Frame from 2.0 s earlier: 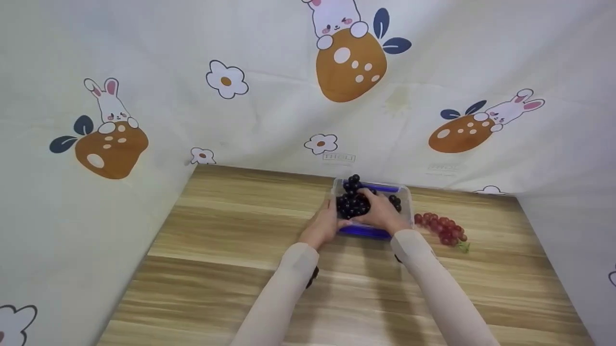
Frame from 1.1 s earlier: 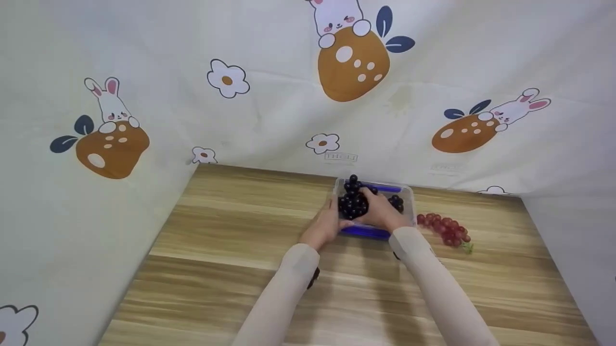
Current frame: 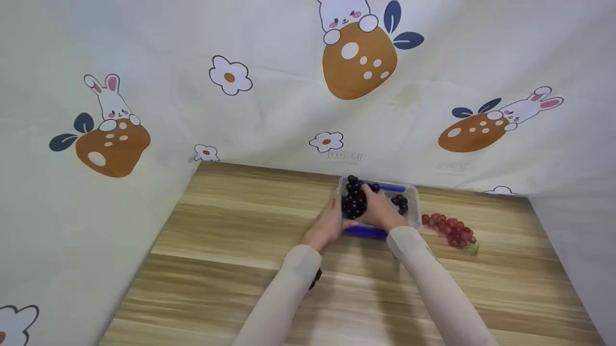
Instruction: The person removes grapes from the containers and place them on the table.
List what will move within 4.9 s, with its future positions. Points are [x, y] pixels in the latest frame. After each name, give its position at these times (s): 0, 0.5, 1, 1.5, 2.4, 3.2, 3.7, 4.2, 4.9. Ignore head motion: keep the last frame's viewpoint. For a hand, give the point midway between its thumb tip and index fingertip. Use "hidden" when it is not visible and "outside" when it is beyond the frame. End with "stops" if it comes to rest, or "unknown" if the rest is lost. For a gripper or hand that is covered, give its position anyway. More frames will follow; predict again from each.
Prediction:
bunch of black grapes: [366, 199] [366, 198] [365, 197] [365, 197] [365, 196] [367, 193] [369, 191] [370, 189] [373, 186]
right hand: [352, 206] [353, 205] [354, 206] [354, 205] [355, 205] [356, 201] [358, 198] [362, 195] [364, 191]

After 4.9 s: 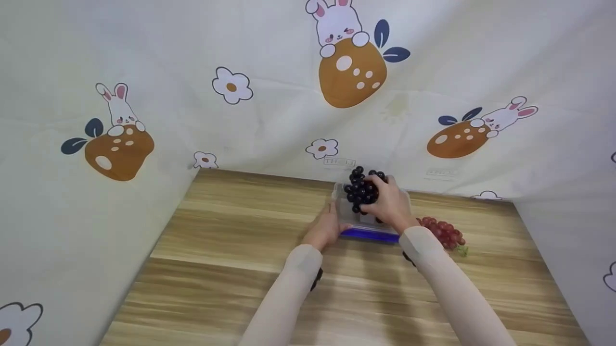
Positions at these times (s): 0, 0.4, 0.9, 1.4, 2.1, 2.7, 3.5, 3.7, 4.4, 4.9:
bunch of black grapes: [367, 190] [367, 190] [368, 188] [369, 187] [372, 187] [374, 187] [376, 187] [377, 188] [381, 190] [384, 191]
right hand: [358, 195] [358, 195] [359, 194] [361, 192] [364, 192] [366, 191] [368, 193] [369, 193] [373, 194] [376, 196]

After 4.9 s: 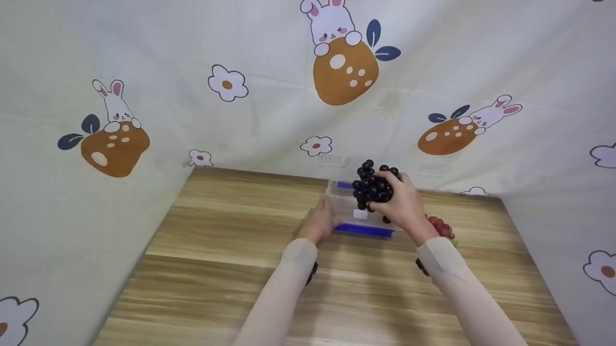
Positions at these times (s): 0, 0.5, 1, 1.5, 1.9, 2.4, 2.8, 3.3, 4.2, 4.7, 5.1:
bunch of black grapes: [376, 186] [380, 189] [385, 192] [389, 195] [396, 195] [404, 198] [409, 201] [416, 204] [420, 209] [422, 211] [425, 215]
right hand: [369, 191] [373, 194] [378, 198] [382, 201] [389, 201] [397, 204] [402, 206] [408, 209] [412, 213] [414, 214] [417, 218]

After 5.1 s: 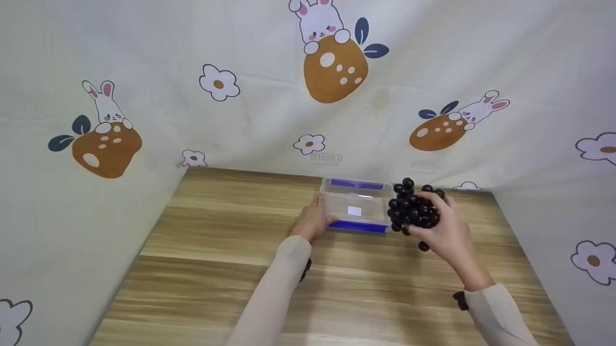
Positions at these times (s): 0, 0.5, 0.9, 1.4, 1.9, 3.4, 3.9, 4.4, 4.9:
bunch of black grapes: [417, 210] [420, 213] [422, 218] [425, 222] [430, 227] [441, 237] [443, 242] [445, 248] [446, 253]
right hand: [409, 213] [411, 217] [413, 221] [418, 225] [422, 229] [434, 240] [436, 244] [438, 249] [438, 255]

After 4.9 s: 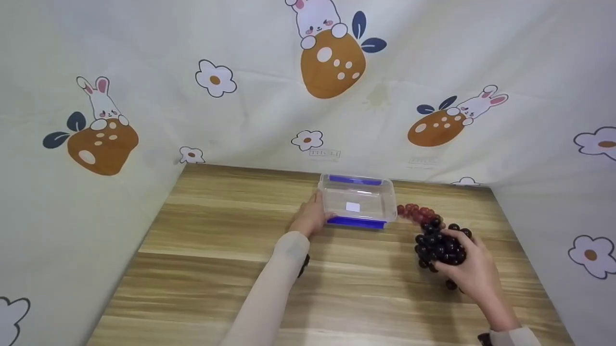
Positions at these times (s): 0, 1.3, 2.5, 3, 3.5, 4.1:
bunch of black grapes: [444, 248] [441, 266] [433, 267] stops
right hand: [436, 250] [433, 268] [421, 271] [420, 268] stops

